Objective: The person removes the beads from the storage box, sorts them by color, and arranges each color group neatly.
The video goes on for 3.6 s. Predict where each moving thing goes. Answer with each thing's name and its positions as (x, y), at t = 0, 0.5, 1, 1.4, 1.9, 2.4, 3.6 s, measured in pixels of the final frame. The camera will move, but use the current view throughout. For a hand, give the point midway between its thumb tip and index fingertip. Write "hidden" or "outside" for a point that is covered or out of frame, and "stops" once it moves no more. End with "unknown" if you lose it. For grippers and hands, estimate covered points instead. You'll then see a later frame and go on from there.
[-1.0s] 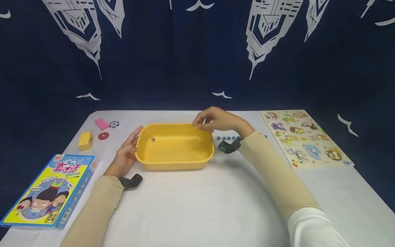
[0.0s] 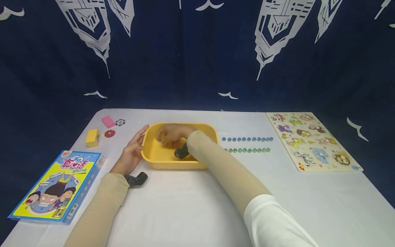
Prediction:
blue glass bead: (159, 139) (166, 138) (194, 128) (239, 119) (275, 122) (278, 133) (275, 137)
right hand: (165, 142) (170, 144) (200, 130) (245, 121) (280, 125) (284, 135) (282, 137)

